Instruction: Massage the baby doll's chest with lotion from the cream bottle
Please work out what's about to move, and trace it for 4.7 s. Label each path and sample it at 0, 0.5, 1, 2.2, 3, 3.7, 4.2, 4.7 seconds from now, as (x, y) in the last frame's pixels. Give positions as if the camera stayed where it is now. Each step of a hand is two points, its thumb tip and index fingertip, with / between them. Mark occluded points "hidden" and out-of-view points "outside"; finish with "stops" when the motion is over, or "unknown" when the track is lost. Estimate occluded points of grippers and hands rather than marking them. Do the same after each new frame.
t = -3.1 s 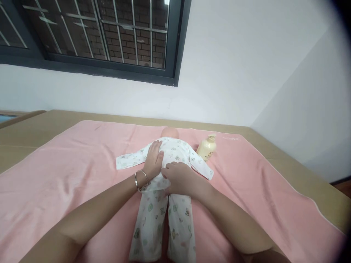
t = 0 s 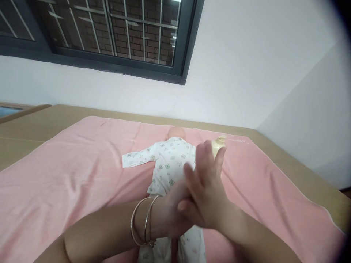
right hand: (170, 201)/(170, 164) (153, 252)/(144, 203) (177, 157)/(179, 137) (175, 159)/(173, 147) (187, 149)/(181, 140) (184, 151)/(181, 143) (182, 147)/(184, 140) (179, 157)/(176, 147)

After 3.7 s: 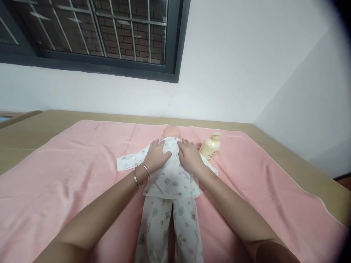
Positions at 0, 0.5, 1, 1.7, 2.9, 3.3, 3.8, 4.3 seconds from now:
left hand: (168, 152)/(167, 142) (169, 148)/(167, 140) (170, 150)/(175, 147) (171, 150)/(167, 141) unknown
right hand: (179, 150)/(176, 143) (177, 146)/(179, 140) (173, 157)/(170, 147) (176, 149)/(179, 141) (176, 158)/(176, 148) (177, 147)/(175, 141) (174, 153)/(168, 146) (175, 151)/(175, 143)

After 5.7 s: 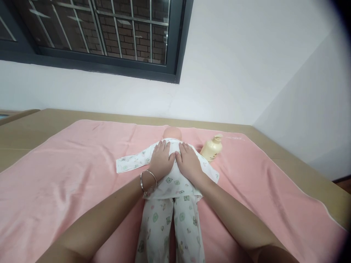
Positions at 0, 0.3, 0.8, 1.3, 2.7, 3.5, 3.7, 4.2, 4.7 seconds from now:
left hand: (172, 153)/(169, 143) (172, 157)/(171, 146) (172, 152)/(169, 143) (173, 152)/(176, 149) (172, 151)/(170, 142) (172, 151)/(169, 143) (172, 151)/(167, 143) (171, 153)/(169, 150) (171, 151)/(165, 142)
right hand: (177, 152)/(180, 143) (175, 162)/(175, 150) (179, 148)/(180, 143) (175, 157)/(171, 148) (175, 154)/(177, 143) (175, 154)/(177, 144) (177, 152)/(179, 143) (177, 156)/(175, 153) (179, 148)/(180, 142)

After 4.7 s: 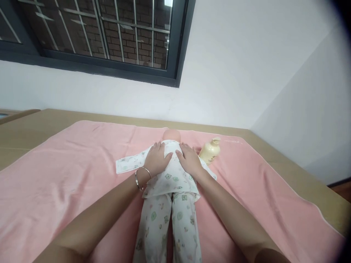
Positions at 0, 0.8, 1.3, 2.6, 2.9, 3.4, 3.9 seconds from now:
left hand: (171, 154)/(164, 144) (172, 156)/(166, 145) (171, 154)/(173, 148) (163, 148)/(167, 142) (163, 150)/(167, 143) (163, 146)/(166, 138) (183, 128)/(194, 135)
right hand: (178, 151)/(179, 144) (176, 153)/(179, 145) (173, 155)/(173, 147) (169, 160)/(168, 148) (167, 164)/(164, 153) (178, 194)/(171, 188) (207, 150)/(198, 146)

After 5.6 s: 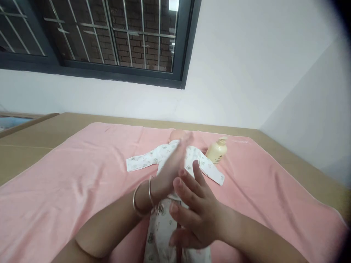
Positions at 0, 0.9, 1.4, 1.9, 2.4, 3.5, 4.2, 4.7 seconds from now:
left hand: (175, 139)/(185, 135) (166, 142)/(171, 139) (171, 143)/(174, 140) (175, 147)/(175, 142) (174, 145)/(178, 143) (175, 147)/(171, 144) (176, 148)/(176, 144) (177, 149)/(175, 144)
right hand: (165, 239)/(154, 207) (173, 163)/(167, 153) (174, 164)/(172, 153) (180, 152)/(181, 143) (182, 150)/(177, 145) (188, 145)/(189, 145) (182, 148)/(185, 145) (183, 149)/(186, 144)

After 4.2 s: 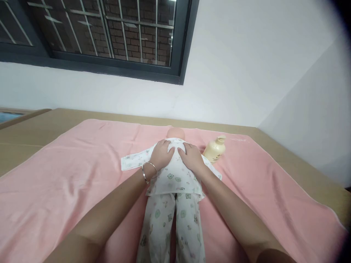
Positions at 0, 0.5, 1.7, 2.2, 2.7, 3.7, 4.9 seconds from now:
right hand: (179, 148)/(182, 144) (180, 148)/(183, 143) (180, 147)/(180, 143) (177, 160)/(171, 150) (181, 148)/(183, 144) (181, 148)/(183, 143) (183, 147)/(183, 153)

